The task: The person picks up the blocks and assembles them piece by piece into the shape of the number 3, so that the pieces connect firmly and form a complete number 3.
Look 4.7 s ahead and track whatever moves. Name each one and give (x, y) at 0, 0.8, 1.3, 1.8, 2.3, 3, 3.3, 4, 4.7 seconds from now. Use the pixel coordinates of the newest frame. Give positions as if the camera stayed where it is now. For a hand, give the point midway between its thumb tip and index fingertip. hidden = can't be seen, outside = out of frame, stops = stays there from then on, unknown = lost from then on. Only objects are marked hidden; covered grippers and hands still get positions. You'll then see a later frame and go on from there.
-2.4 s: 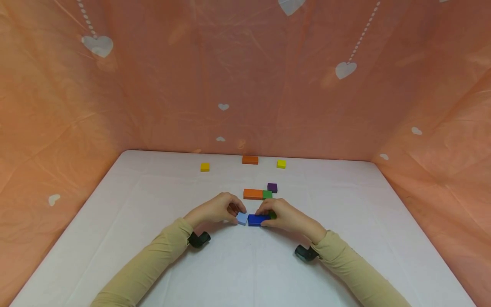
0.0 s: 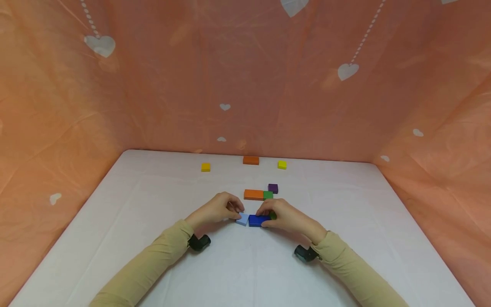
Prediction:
right hand: (256, 221) (256, 222) (255, 218) (261, 198) (268, 177) (283, 166) (285, 165) (283, 164) (280, 164)

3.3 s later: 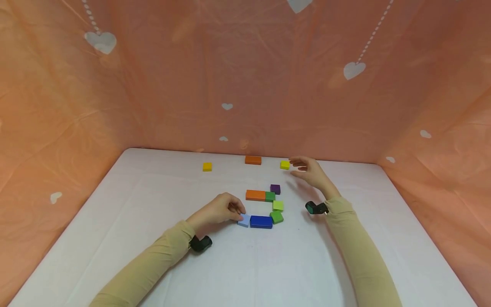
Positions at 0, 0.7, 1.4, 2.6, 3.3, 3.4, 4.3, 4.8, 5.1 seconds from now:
lemon yellow square block: (285, 165) (285, 165) (285, 165) (283, 167) (282, 167) (281, 167) (272, 174) stops
right hand: (288, 166) (286, 164) (283, 165) (280, 167) (279, 167) (277, 167) (268, 175) (265, 177) (265, 177)

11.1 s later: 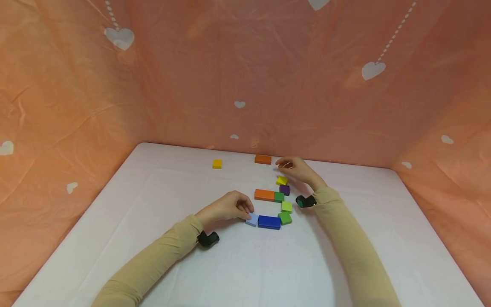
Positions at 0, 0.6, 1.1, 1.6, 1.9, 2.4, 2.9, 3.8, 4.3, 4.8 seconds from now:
orange rectangular block: (263, 159) (263, 159) (263, 159) (263, 158) (263, 159) (262, 161) (260, 162) (260, 161) (265, 163) (267, 170)
right hand: (275, 168) (269, 165) (266, 162) (262, 161) (262, 161) (260, 160) (259, 162) (259, 161) (264, 163) (267, 170)

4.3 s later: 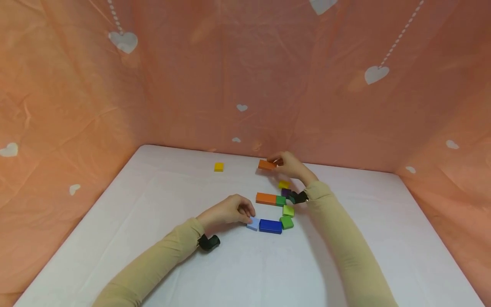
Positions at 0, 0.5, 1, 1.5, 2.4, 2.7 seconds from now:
orange rectangular block: (267, 166) (269, 173) (269, 177) stops
right hand: (266, 166) (269, 173) (268, 177) stops

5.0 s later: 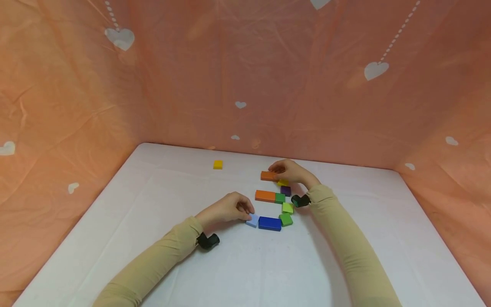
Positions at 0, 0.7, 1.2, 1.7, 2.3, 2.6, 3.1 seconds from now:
left hand: (249, 217) (250, 213) (238, 193) (225, 176) (214, 166) (213, 164) (212, 162)

